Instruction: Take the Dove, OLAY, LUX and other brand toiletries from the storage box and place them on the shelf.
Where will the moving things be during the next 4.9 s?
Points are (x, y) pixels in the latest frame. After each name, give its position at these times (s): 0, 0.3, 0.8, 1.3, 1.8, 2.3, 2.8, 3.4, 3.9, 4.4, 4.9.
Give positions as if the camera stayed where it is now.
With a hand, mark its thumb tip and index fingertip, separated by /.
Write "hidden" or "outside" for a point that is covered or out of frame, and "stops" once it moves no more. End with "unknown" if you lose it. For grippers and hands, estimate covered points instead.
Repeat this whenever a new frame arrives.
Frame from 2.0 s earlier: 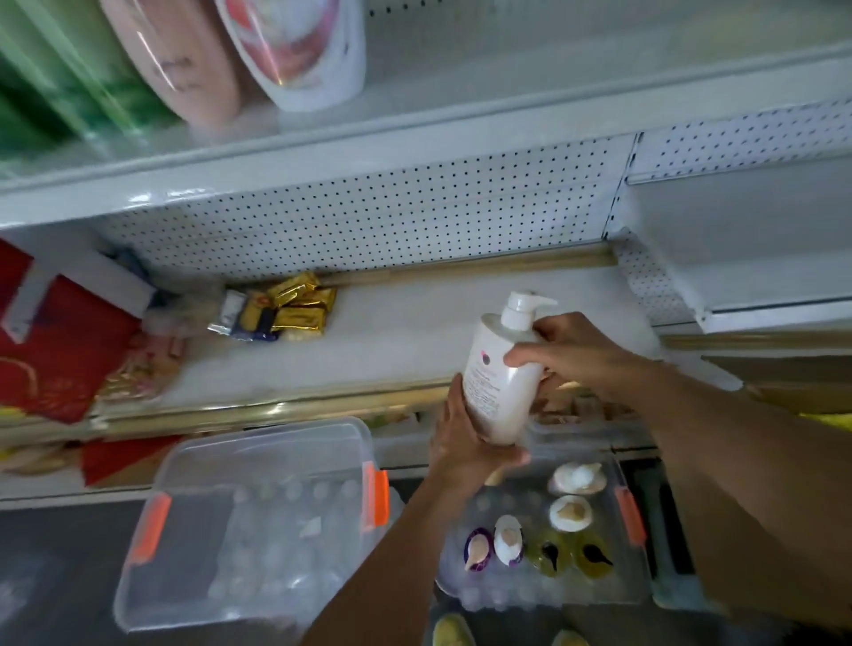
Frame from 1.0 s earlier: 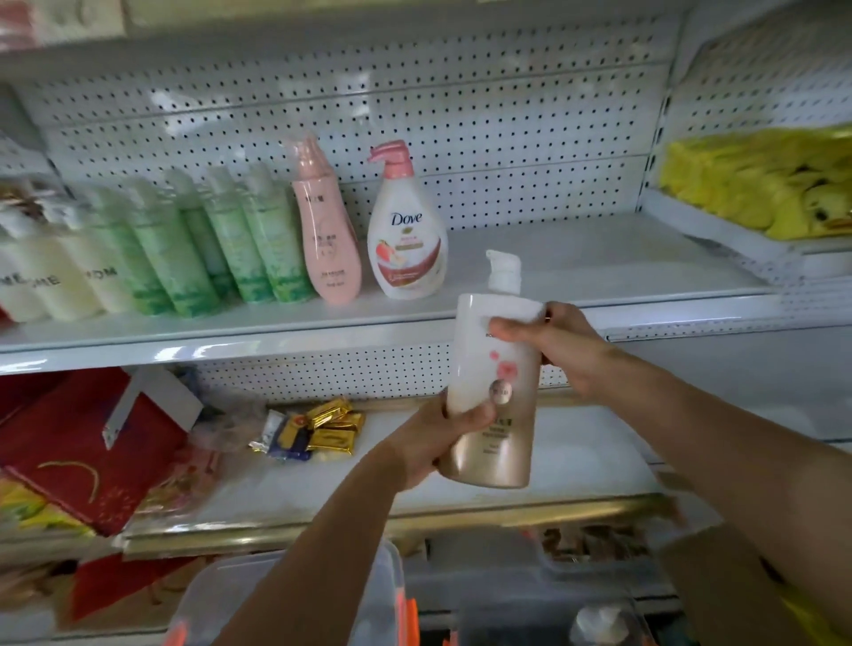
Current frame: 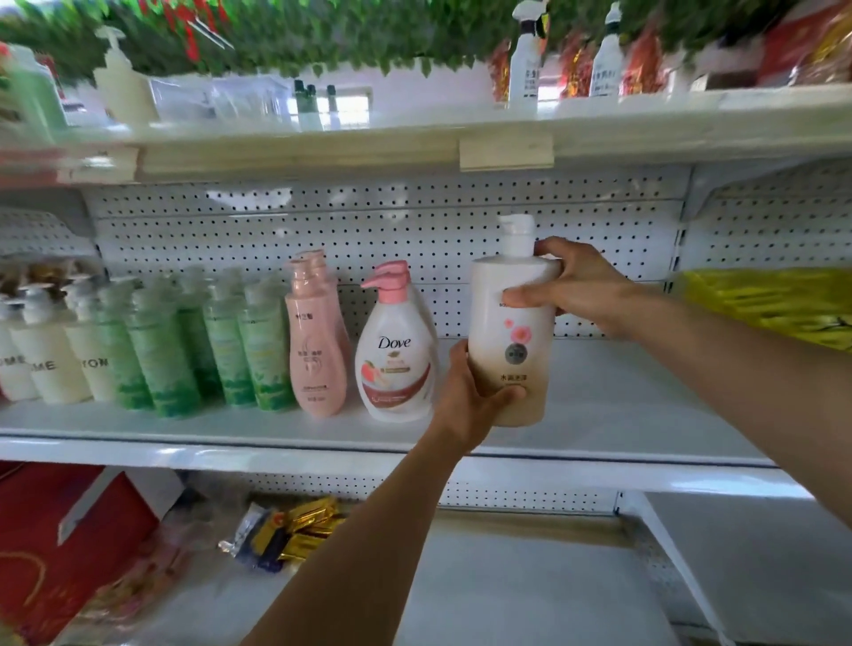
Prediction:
OLAY pump bottle with pink flower: (511, 336) (492, 342) (484, 326) stops
left hand: (524, 395)/(481, 351) (504, 399)/(470, 357) (503, 386)/(448, 336) (504, 389)/(451, 341) (495, 407)/(493, 380) (519, 604)/(529, 590) outside outside outside outside outside
right hand: (504, 299)/(519, 259) (491, 315)/(497, 274) (478, 295)/(491, 264) (476, 294)/(490, 261) (550, 352)/(537, 326) (591, 557)/(567, 536) outside outside outside outside outside

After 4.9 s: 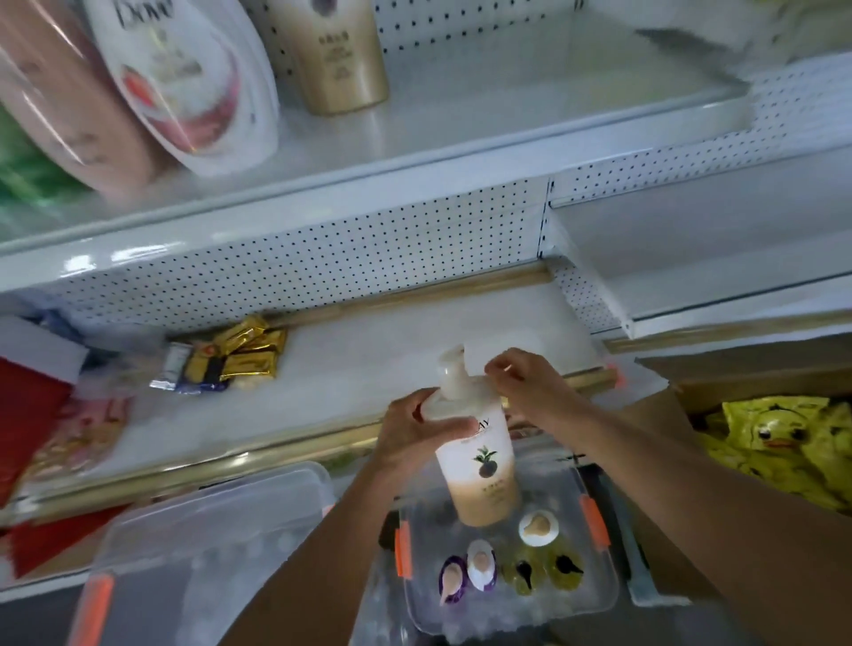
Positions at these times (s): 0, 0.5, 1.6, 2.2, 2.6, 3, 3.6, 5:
OLAY pump bottle with green leaf: (474, 449) (400, 330) (325, 14) (315, 9) outside outside stops
left hand: (476, 432)/(457, 402) (380, 256)/(363, 240) outside outside outside (344, 185)/(339, 167) (437, 474)/(436, 466) (523, 586)/(503, 557)
right hand: (488, 367)/(484, 380) (434, 437)/(425, 379) (344, 146)/(358, 90) (332, 140)/(341, 90) (371, 114)/(390, 72) (437, 187)/(429, 175) (507, 459)/(505, 459) (525, 568)/(529, 562)

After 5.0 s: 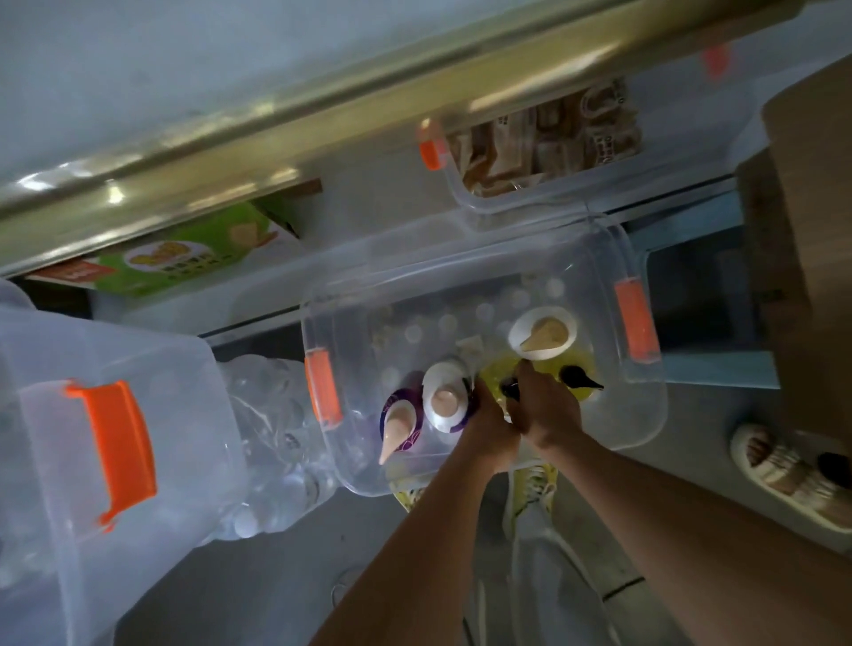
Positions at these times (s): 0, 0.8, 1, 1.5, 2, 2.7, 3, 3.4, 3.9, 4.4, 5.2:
yellow bottle with black pump: (507, 382) (537, 401) (536, 398) hidden hidden hidden hidden hidden hidden hidden hidden
left hand: (510, 414)/(479, 374) (572, 467)/(521, 368) (609, 496)/(522, 341) unknown
right hand: (514, 388)/(519, 378) (560, 380)/(575, 390) (566, 348)/(581, 365) unknown

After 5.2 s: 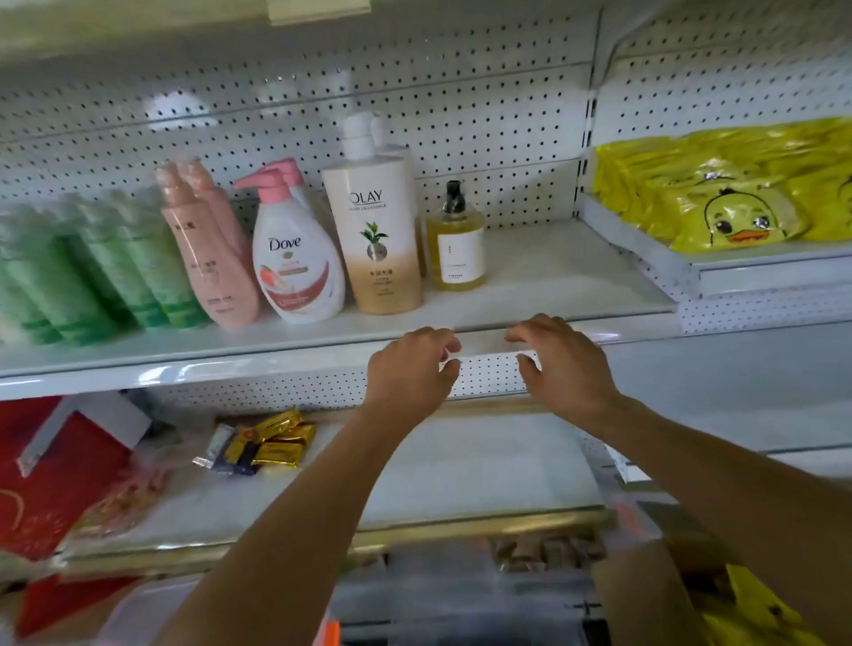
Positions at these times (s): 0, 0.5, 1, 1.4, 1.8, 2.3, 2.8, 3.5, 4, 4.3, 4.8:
yellow bottle with black pump: outside outside outside outside outside outside outside (442, 509) (467, 337) (467, 278) (463, 263)
left hand: (456, 352)/(459, 342) (461, 562)/(468, 553) outside outside outside outside outside (464, 572)/(424, 503) (496, 395)/(440, 335) (500, 327)/(440, 272) (491, 305)/(440, 270)
right hand: (523, 354)/(507, 332) (528, 565)/(518, 562) outside outside outside outside (530, 615)/(539, 626) (430, 498)/(450, 456) (461, 329)/(470, 290) (459, 267)/(470, 230) (458, 257)/(446, 197)

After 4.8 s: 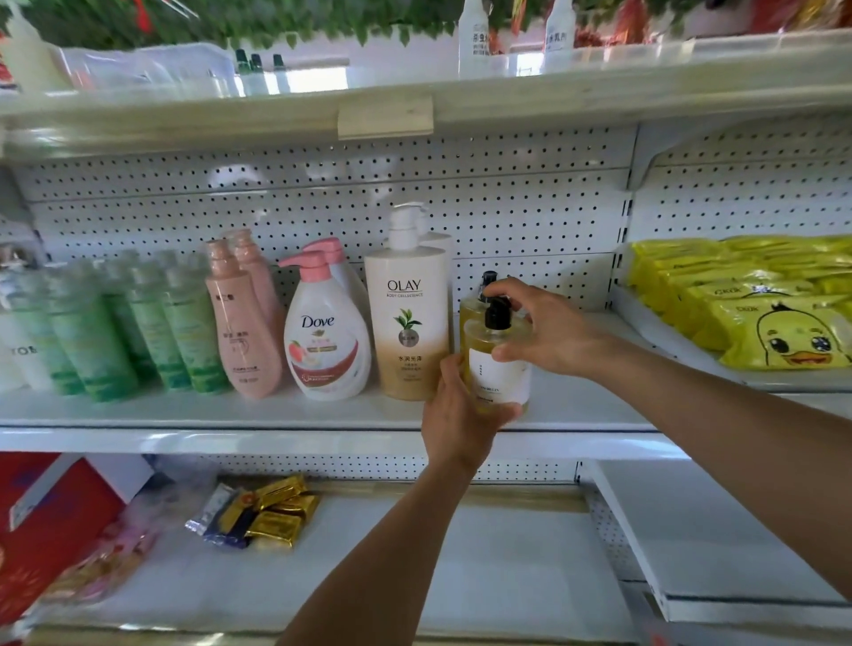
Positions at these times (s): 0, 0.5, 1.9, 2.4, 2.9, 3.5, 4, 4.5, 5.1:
left hand: (524, 408)/(472, 364) (495, 399)/(460, 347) (443, 609)/(446, 587) outside outside outside outside outside outside/(443, 631)
right hand: (492, 356)/(484, 293) (491, 338)/(479, 282) (516, 603)/(505, 575) outside outside outside outside outside (437, 567)/(466, 523)

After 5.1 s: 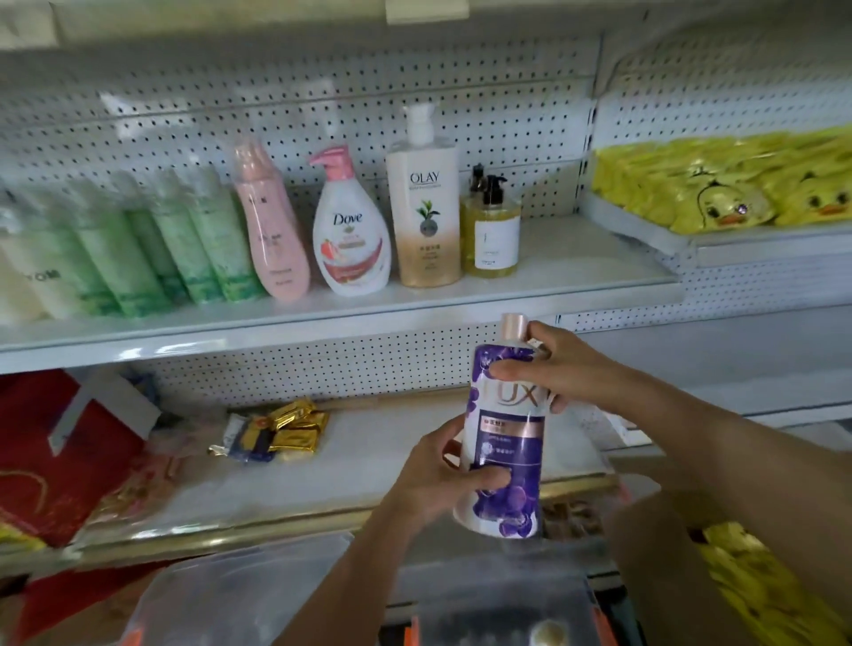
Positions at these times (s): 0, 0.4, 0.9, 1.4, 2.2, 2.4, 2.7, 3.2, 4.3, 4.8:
purple LUX bottle with rose-gold cap: (506, 437) (557, 330) (599, 209) (574, 198) (554, 188) (555, 188) (554, 189) (554, 189) hidden hidden
left hand: (511, 483)/(491, 426) (569, 375)/(532, 323) (600, 251)/(557, 218) (583, 260)/(552, 227) (572, 254)/(530, 219) (576, 249)/(540, 220) (556, 249)/(553, 235) (510, 364)/(503, 352) outside outside
right hand: (491, 369)/(503, 347) (532, 274)/(556, 243) (586, 166)/(616, 131) (555, 162)/(580, 126) (541, 158)/(556, 126) (540, 160)/(556, 127) (588, 160)/(584, 150) (576, 312)/(567, 295) outside outside

